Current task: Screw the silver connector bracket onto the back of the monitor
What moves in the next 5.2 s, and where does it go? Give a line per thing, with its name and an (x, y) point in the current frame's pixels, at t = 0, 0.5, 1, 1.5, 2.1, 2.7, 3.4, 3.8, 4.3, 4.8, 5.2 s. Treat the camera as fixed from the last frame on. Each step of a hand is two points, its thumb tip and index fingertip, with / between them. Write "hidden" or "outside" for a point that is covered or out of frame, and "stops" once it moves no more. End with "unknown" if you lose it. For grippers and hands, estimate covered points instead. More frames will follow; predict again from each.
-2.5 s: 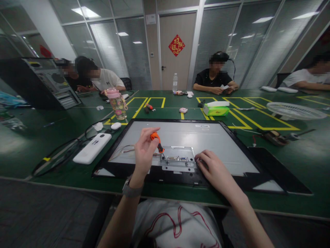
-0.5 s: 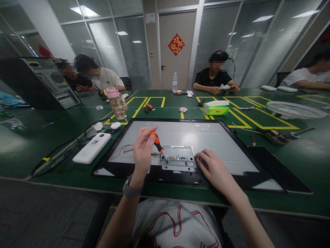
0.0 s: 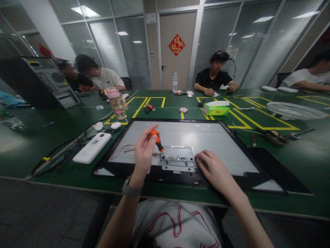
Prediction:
orange and black screwdriver: (159, 145) (159, 144) (160, 145) (134, 132) (129, 149) stops
silver connector bracket: (178, 158) (178, 158) (178, 158) (178, 158) (178, 158) (178, 157) (179, 154) (177, 150) (177, 150) (178, 157) (178, 158)
left hand: (154, 136)/(156, 127) (151, 135)/(156, 127) (160, 138)/(158, 127) (135, 135)/(123, 135) (158, 155)/(160, 141) (164, 160)/(168, 148) (164, 154)/(164, 146) (165, 152)/(167, 144) (163, 154)/(166, 142) (163, 160)/(167, 151) (163, 162)/(169, 152)
right hand: (199, 159)/(194, 162) (198, 160)/(195, 162) (198, 160)/(195, 162) (198, 160)/(195, 162) (193, 162)/(190, 147) (192, 163)/(192, 150) (192, 158)/(196, 149) (189, 155)/(192, 147) (191, 156)/(195, 147) (192, 161)/(196, 152) (191, 163)/(194, 154)

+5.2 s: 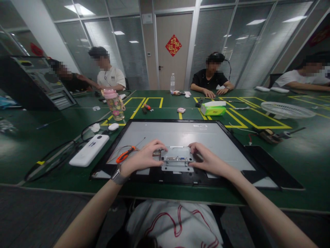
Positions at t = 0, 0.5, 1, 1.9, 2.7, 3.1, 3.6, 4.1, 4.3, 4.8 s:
left hand: (163, 162)/(168, 153) (164, 166)/(168, 166) (163, 163)/(167, 167) (168, 163)/(166, 166) (165, 163)/(164, 168) (172, 168)/(168, 172) (187, 166)/(183, 167) (187, 166)/(183, 166) (181, 163)/(178, 163) (125, 149)/(124, 149)
right hand: (190, 163)/(193, 154) (199, 164)/(191, 167) (198, 167)/(189, 168) (198, 168)/(189, 169) (199, 168)/(189, 168) (199, 168)/(191, 170) (202, 165)/(196, 167) (201, 165)/(194, 167) (201, 165)/(194, 167) (203, 163)/(196, 164)

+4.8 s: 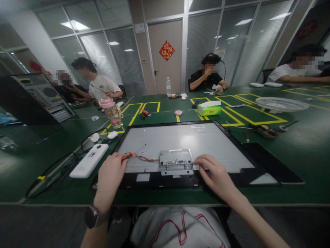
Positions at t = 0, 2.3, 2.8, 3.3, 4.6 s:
orange and black screwdriver: (129, 156) (210, 143) (221, 142) (206, 135) (198, 148)
right hand: (202, 165)/(195, 166) (211, 142)/(212, 143) (220, 142)/(229, 138) (211, 134)/(216, 120) (202, 144)/(205, 133)

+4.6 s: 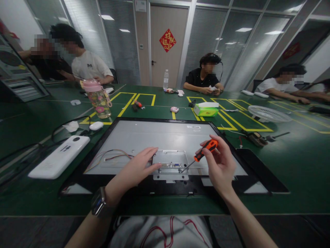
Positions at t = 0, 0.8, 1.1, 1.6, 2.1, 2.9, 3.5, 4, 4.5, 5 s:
orange and black screwdriver: (201, 154) (200, 154) (194, 153) (194, 151) (192, 149) (196, 151) (188, 152) (188, 151) (187, 149) (190, 150)
left hand: (161, 164)/(159, 149) (161, 164)/(159, 150) (161, 164)/(160, 149) (158, 163)/(158, 149) (156, 163)/(158, 152) (151, 160)/(155, 158) (152, 161)/(156, 160) (152, 160)/(152, 162) stops
right hand: (204, 149)/(210, 138) (204, 149)/(210, 138) (193, 151)/(195, 137) (193, 139)/(191, 137) (193, 136)/(189, 133) (196, 140)/(198, 138) (193, 136)/(188, 134) (197, 134)/(190, 133) (193, 135)/(186, 130) (191, 137)/(190, 132)

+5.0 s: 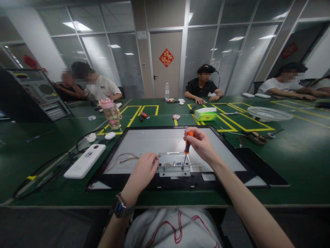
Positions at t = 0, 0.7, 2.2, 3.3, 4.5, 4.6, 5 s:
left hand: (157, 161)/(158, 163) (158, 161)/(158, 163) (157, 161)/(158, 163) (157, 161)/(158, 163) (170, 169)/(169, 154) (170, 169)/(170, 154) (164, 155)/(168, 155)

